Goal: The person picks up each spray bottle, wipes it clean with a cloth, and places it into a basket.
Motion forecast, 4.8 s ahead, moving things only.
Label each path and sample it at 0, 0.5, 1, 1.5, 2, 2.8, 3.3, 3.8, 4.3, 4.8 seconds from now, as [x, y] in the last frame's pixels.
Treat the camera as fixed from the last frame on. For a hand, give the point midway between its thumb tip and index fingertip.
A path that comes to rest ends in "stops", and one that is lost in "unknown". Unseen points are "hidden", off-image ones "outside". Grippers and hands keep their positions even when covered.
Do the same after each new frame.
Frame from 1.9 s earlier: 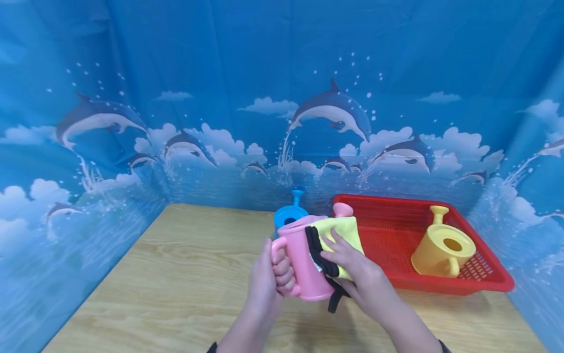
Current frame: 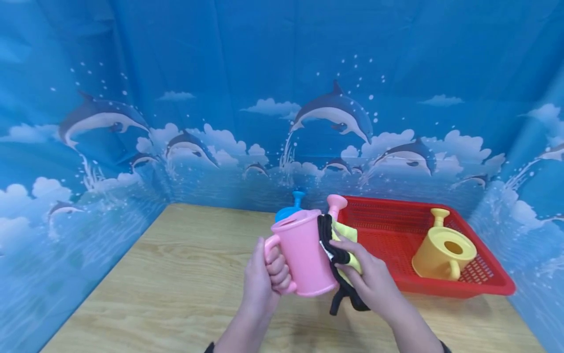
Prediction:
pink watering can: [305, 253] [300, 248] [314, 258] [319, 262] [305, 251] [309, 251] [315, 255] [303, 247] [308, 251] [319, 257]
yellow cloth with black trim: [342, 255] [348, 290] [354, 266] [357, 250] [351, 277] [356, 268] [362, 249] [352, 275] [356, 275] [368, 258]
left hand: [263, 250] [255, 248] [268, 254] [272, 257] [257, 252] [256, 253] [261, 256] [249, 249] [255, 251] [264, 255]
right hand: [334, 254] [343, 282] [349, 253] [349, 239] [345, 263] [352, 250] [364, 233] [353, 259] [358, 258] [370, 241]

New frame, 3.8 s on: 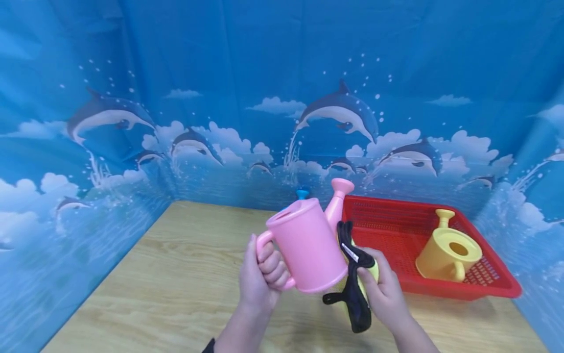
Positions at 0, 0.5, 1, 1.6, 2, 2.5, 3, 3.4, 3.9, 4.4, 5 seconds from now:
pink watering can: [308, 246] [313, 249] [324, 256] [308, 245] [302, 241] [305, 242] [305, 242] [301, 240] [299, 241] [301, 248] [308, 256]
yellow cloth with black trim: [356, 275] [361, 275] [373, 258] [357, 280] [367, 284] [394, 272] [399, 270] stops
left hand: [254, 247] [259, 250] [269, 253] [255, 245] [251, 246] [270, 252] [281, 260] [284, 263] [293, 273] [298, 280] [303, 288]
right hand: [357, 259] [363, 258] [375, 241] [355, 261] [370, 261] [405, 250] [412, 249] [413, 249] [417, 249] [416, 249] [410, 252]

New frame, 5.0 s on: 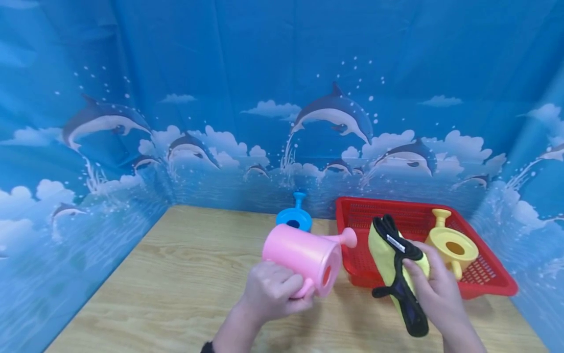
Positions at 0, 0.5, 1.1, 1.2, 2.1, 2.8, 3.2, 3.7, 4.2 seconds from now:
pink watering can: [303, 258] [307, 269] [297, 270] [295, 269] [309, 296] [278, 267] [286, 266] [305, 286] [290, 276]
yellow cloth with black trim: [397, 269] [387, 269] [338, 259] [338, 259] [307, 245] [308, 244] [315, 247] [302, 243] [297, 242]
left hand: [299, 290] [303, 301] [314, 303] [313, 302] [306, 297] [294, 289] [293, 291] [301, 299] [288, 292]
right hand: [406, 252] [394, 257] [315, 275] [310, 275] [274, 262] [282, 257] [292, 268] [272, 261] [278, 265]

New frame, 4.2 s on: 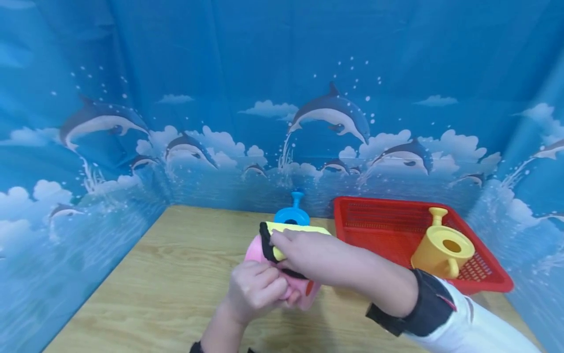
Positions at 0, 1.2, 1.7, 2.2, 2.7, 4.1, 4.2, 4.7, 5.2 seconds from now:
pink watering can: [287, 275] [299, 287] [290, 278] [287, 276] [292, 284] [290, 281] stops
yellow cloth with black trim: [294, 241] [296, 251] [308, 256] [329, 265] [306, 254] [324, 261] [319, 257] [316, 254] [347, 271]
left hand: [285, 290] [293, 304] [285, 297] [284, 296] [288, 307] [277, 303] [277, 304] [274, 303] [269, 299]
right hand: [276, 264] [271, 252] [285, 258] [304, 261] [279, 250] [295, 247] [292, 245] [289, 240] [315, 249]

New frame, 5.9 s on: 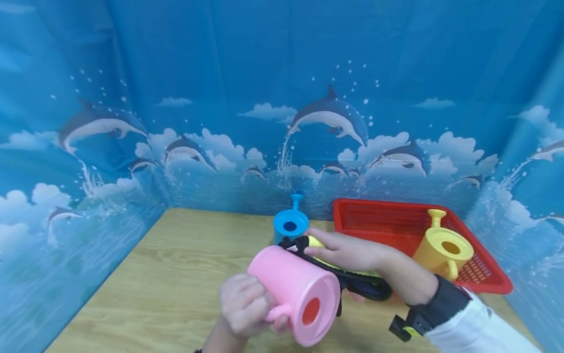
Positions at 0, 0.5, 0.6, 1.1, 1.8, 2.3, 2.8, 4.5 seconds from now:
pink watering can: [294, 292] [297, 294] [293, 292] [287, 292] [282, 284] [285, 285] [285, 282] [391, 233]
yellow cloth with black trim: [337, 269] [340, 272] [342, 277] [363, 290] [382, 276] [400, 285] [416, 288] hidden
left hand: [275, 310] [277, 312] [272, 309] [260, 301] [253, 281] [256, 273] [261, 260] [391, 233]
right hand: [296, 242] [298, 250] [302, 258] [323, 278] [365, 246] [400, 255] [426, 260] unknown

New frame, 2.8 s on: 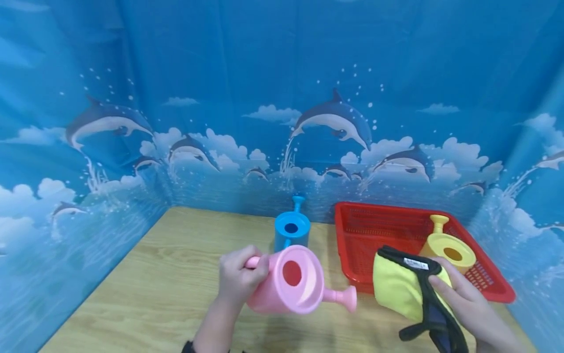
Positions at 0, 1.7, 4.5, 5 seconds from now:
pink watering can: [285, 282] [393, 237] [404, 250] [401, 254]
yellow cloth with black trim: [417, 293] hidden hidden [480, 283]
left hand: [262, 260] [392, 237] [412, 270] [395, 245]

